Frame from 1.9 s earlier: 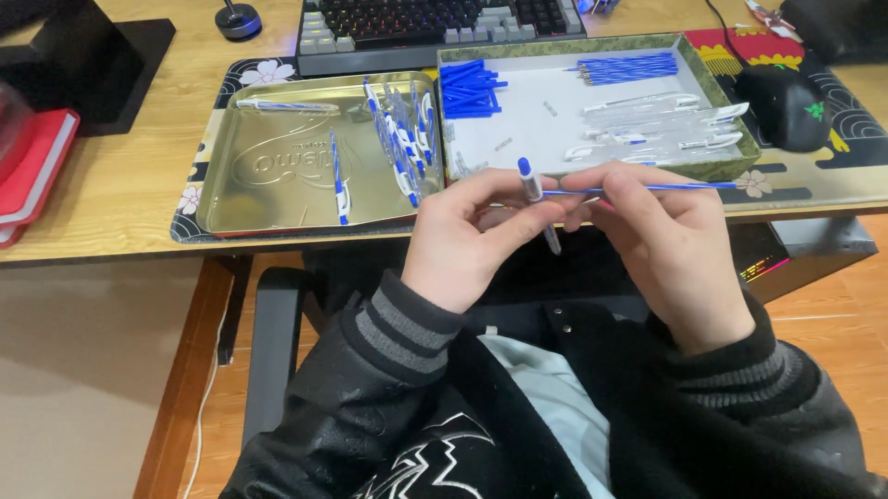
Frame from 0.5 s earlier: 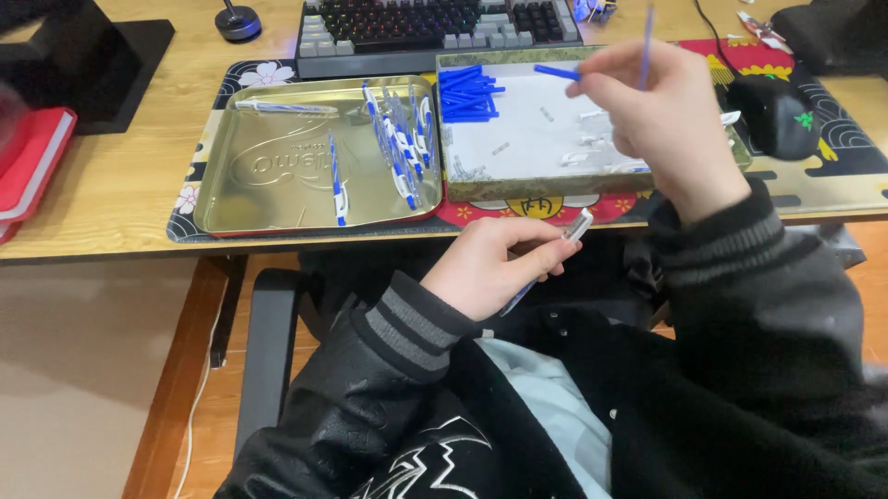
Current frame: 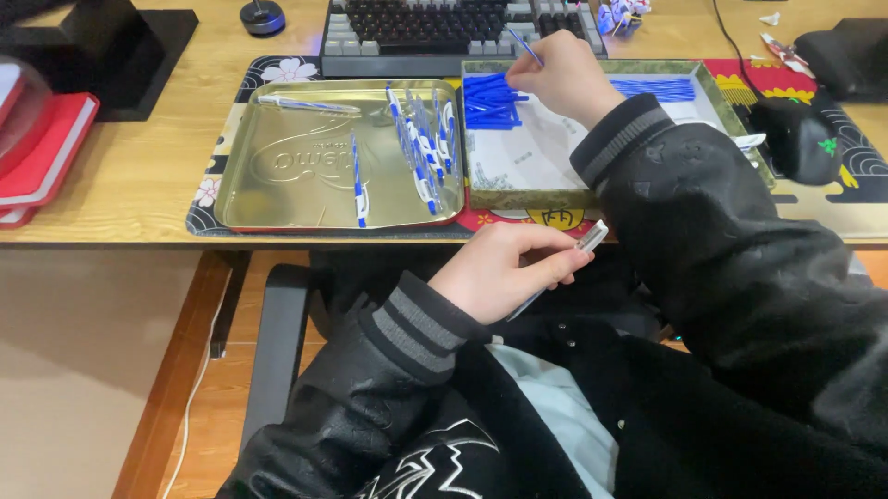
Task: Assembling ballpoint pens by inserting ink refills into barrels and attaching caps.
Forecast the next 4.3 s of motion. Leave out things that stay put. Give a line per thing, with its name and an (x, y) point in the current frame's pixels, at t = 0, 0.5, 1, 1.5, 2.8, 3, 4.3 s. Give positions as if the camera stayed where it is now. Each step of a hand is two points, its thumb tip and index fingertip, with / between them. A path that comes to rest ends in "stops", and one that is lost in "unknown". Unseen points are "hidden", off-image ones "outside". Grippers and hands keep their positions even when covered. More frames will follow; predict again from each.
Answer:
thin blue ink refill: (531, 53) (516, 62) (521, 54) (557, 132) (762, 39) (752, 68) (715, 83)
clear pen barrel with white clip: (558, 269) (559, 269) (559, 251) (505, 179) (711, 84) hidden hidden
thin blue ink refill: hidden hidden hidden (516, 187) (555, 110) (552, 107) (582, 133)
small metal spring: hidden hidden hidden hidden (575, 45) (568, 46) (609, 80)
left hand: (583, 260)/(587, 263) (579, 259)/(586, 262) (571, 250)/(580, 243) (466, 160)/(460, 145) (538, 199)/(549, 193) (536, 198)/(547, 191) (550, 212)/(562, 203)
right hand: (510, 77)/(511, 81) (497, 83)/(501, 84) (504, 66)/(502, 71) (516, 148)/(514, 184) (696, 53)/(720, 86) (697, 102)/(704, 85) (659, 87)/(625, 84)

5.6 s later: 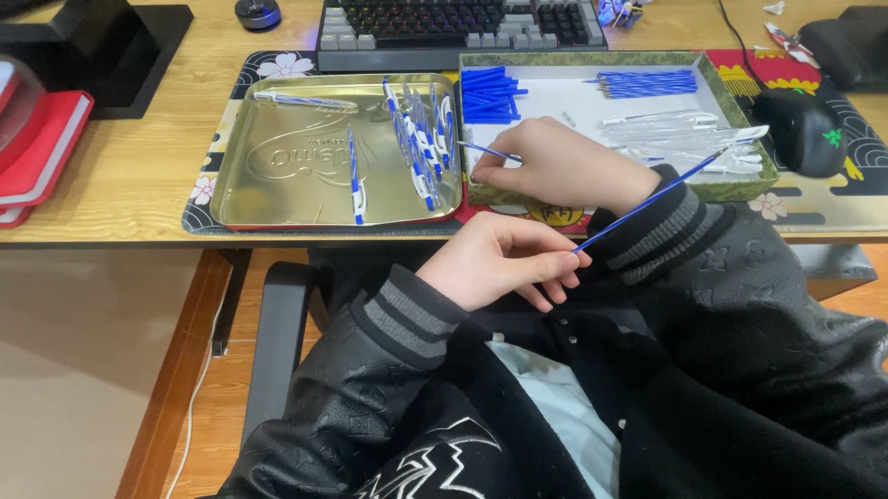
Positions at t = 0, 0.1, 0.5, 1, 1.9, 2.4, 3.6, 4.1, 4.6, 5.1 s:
thin blue ink refill: (502, 155) (501, 158) (496, 165) (500, 164) (594, 61) (643, 5) (653, 72) (686, 49) (727, 176) (681, 207)
thin blue ink refill: (648, 201) (646, 199) (639, 188) (553, 108) (494, 83) hidden hidden hidden hidden hidden
clear pen barrel with white clip: (355, 179) (355, 179) (355, 179) (355, 179) (355, 179) (355, 179) (319, 148) (316, 156) (570, 207) (558, 215)
blue pen plunger: (359, 219) (359, 219) (359, 219) (359, 219) (359, 219) (359, 219) hidden hidden (488, 225) (507, 196)
left hand: (575, 266)/(585, 259) (573, 263)/(583, 257) (567, 256)/(577, 250) (528, 195)/(538, 187) (499, 170)/(512, 167) (514, 188)/(536, 187) (355, 156)/(337, 159) (307, 167)/(302, 171) (543, 213)/(550, 192) (541, 187)/(546, 151)
right hand: (478, 178)/(479, 180) (474, 182)/(479, 184) (468, 185)/(478, 188) (481, 187)/(483, 189) (510, 96)/(511, 126) (620, 29)/(630, 25) (642, 79)/(666, 99) (659, 56)/(671, 77) (650, 173)/(624, 175) (635, 214)/(595, 232)

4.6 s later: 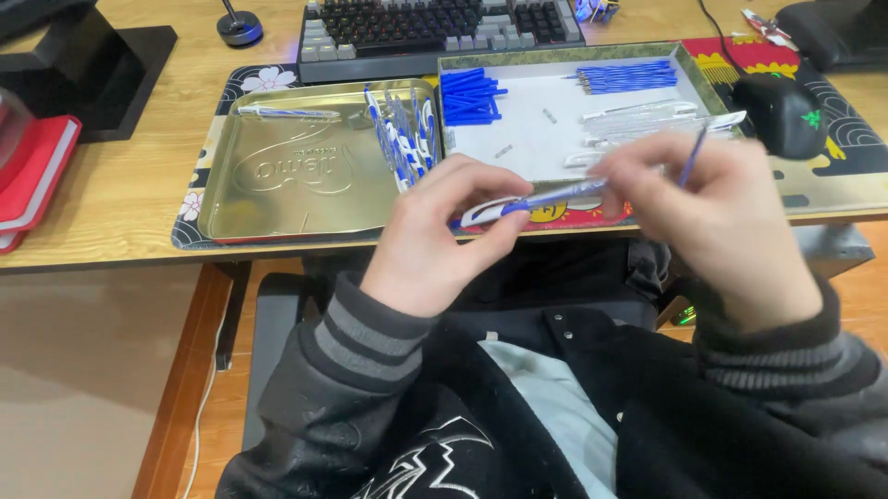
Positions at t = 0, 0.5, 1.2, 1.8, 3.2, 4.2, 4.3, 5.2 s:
thin blue ink refill: (690, 164) (649, 197) (653, 211) (626, 203) hidden (506, 118) (516, 132) (646, 116)
clear pen barrel with white clip: (534, 202) (521, 210) (547, 216) (546, 224) (548, 276) (479, 163) (470, 155) hidden
blue pen plunger: (457, 225) (473, 194) (496, 152) (538, 176) (475, 99) hidden hidden hidden
thin blue ink refill: hidden hidden hidden hidden hidden (491, 168) (483, 159) (529, 110)
left hand: (512, 210)/(517, 189) (506, 184)/(512, 149) (540, 200)/(530, 167) (557, 225)/(556, 195) (568, 259)/(582, 258) (427, 146)/(428, 132) (414, 139)/(416, 127) (513, 189)/(529, 184)
right hand: (615, 165)/(592, 168) (605, 206)/(569, 226) (619, 187)/(575, 200) (633, 176)/(566, 204) (480, 105)/(484, 112) (476, 128)/(472, 156) (487, 140)/(472, 152) (656, 33)/(652, 28)

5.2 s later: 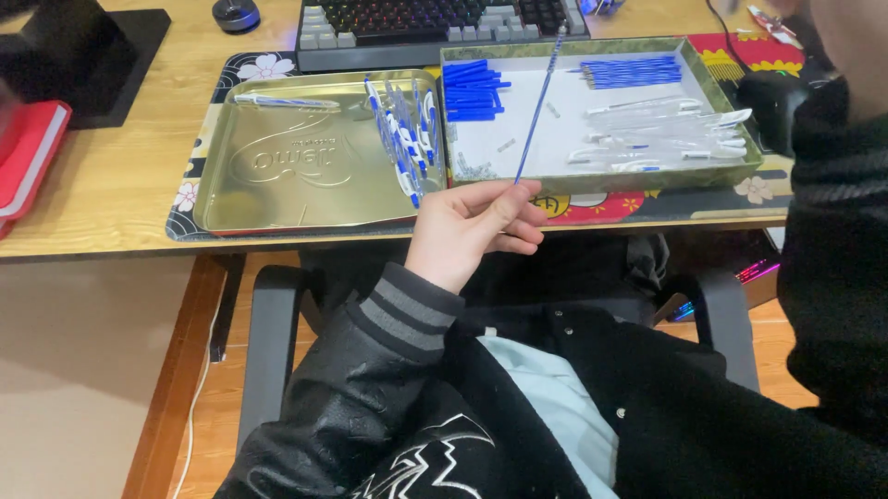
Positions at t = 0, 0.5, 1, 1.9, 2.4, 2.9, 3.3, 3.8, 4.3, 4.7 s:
thin blue ink refill: (654, 115) (706, 109) (728, 66) (487, 139) (489, 141) (532, 87) (581, 53) (655, 75) (648, 69) (646, 67)
thin blue ink refill: (538, 107) (518, 90) (546, 120) (620, 225) (563, 145) (489, 119) (532, 70) (625, 76) hidden hidden
small metal spring: (558, 46) (531, 26) (570, 67) hidden hidden hidden hidden hidden hidden hidden
left hand: (521, 187)/(536, 182) (512, 180)/(525, 175) (524, 194)/(535, 187) (588, 289)/(594, 288) (555, 226)/(566, 230) (511, 192)/(529, 201) (522, 194)/(539, 188) (530, 203)/(550, 218) (536, 207)/(557, 226) (536, 210)/(557, 230)
right hand: (668, 30)/(663, 25) (677, 133)/(687, 133) (687, 83)/(702, 108) (464, 162)/(465, 158) (465, 164)/(464, 164) (493, 108)/(504, 136) (533, 70)/(534, 80) (650, 84)/(648, 83) (635, 78)/(642, 78) (635, 79)/(644, 76)

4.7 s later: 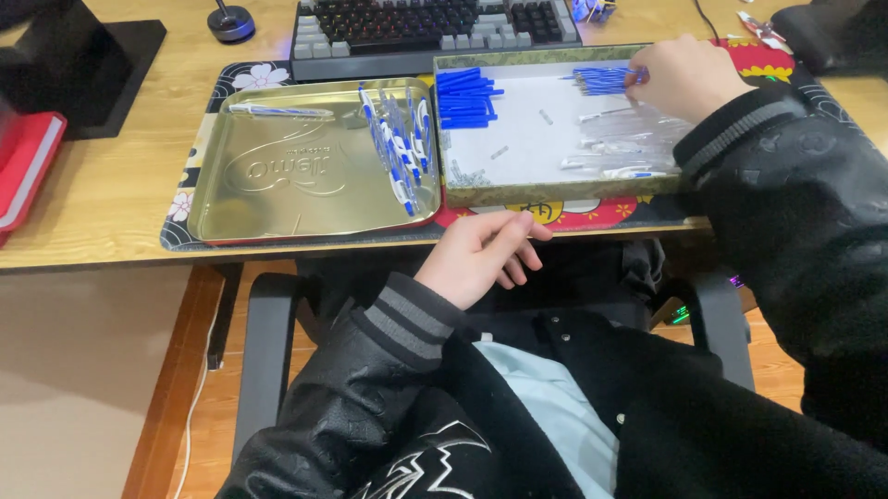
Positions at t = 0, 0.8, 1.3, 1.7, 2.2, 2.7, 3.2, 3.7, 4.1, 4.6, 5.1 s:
thin blue ink refill: (637, 75) (640, 85) (651, 90) (678, 57) (764, 69) (743, 148) (740, 128) (602, 204) (632, 190) (610, 200) (598, 207)
clear pen barrel with white clip: (372, 122) (372, 122) (372, 122) (366, 128) (346, 137) (318, 138) (591, 175) (557, 228) (499, 183) (532, 221) (530, 223)
blue pen plunger: hidden hidden hidden (358, 97) (352, 97) (346, 107) (441, 148) (580, 208) (509, 142) (491, 148) (489, 146)
blue and white ballpoint pen: hidden (401, 174) (395, 176) (391, 178) (362, 178) stops
left hand: (527, 219)/(548, 238) (379, 152)/(387, 148) (413, 161)/(399, 143) (388, 157)/(382, 153) (354, 168)/(343, 160) (285, 166)/(277, 145) (494, 189)/(501, 155) (559, 236)/(577, 222) (495, 181)/(506, 164) (514, 187)/(514, 165) (516, 190)/(511, 160)
right hand: (626, 86)/(635, 83) (623, 93)/(640, 94) (630, 98)/(644, 93) (654, 60)/(686, 77) (728, 75)/(701, 103) (702, 149)/(681, 160) (717, 132)/(687, 106) (564, 217)/(549, 197) (623, 169)/(592, 212) (589, 198)/(561, 188) (577, 203)/(549, 194)

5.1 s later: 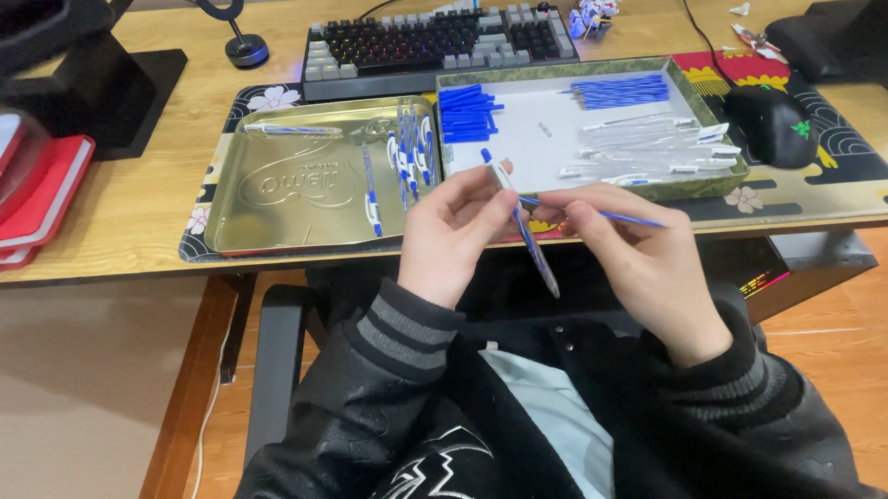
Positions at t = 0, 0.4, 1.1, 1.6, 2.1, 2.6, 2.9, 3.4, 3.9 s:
thin blue ink refill: (591, 212) (613, 204) (614, 191) (622, 206) (692, 180) (560, 73) (480, 101) (483, 76) (496, 75)
clear pen barrel with white clip: (523, 226) (534, 236) (543, 261) (537, 269) (551, 290) (554, 299) (543, 298) (540, 294) (534, 297)
blue pen plunger: (487, 157) (512, 169) (569, 201) (588, 208) (607, 216) (514, 104) hidden hidden hidden
left hand: (512, 198)/(509, 170) (534, 214)/(538, 191) (563, 248)/(561, 224) (565, 265)/(556, 242) (575, 271)/(585, 254) (575, 277)/(592, 265) (565, 276)/(578, 262) (560, 273)/(572, 260) (558, 271)/(570, 268)
right hand: (570, 208)/(544, 200) (591, 193)/(557, 218) (577, 199)/(556, 199) (572, 227)/(566, 227) (637, 180)/(620, 188) (533, 107)/(531, 104) (476, 121)/(475, 123) (488, 100)/(490, 104) (503, 98)/(510, 105)

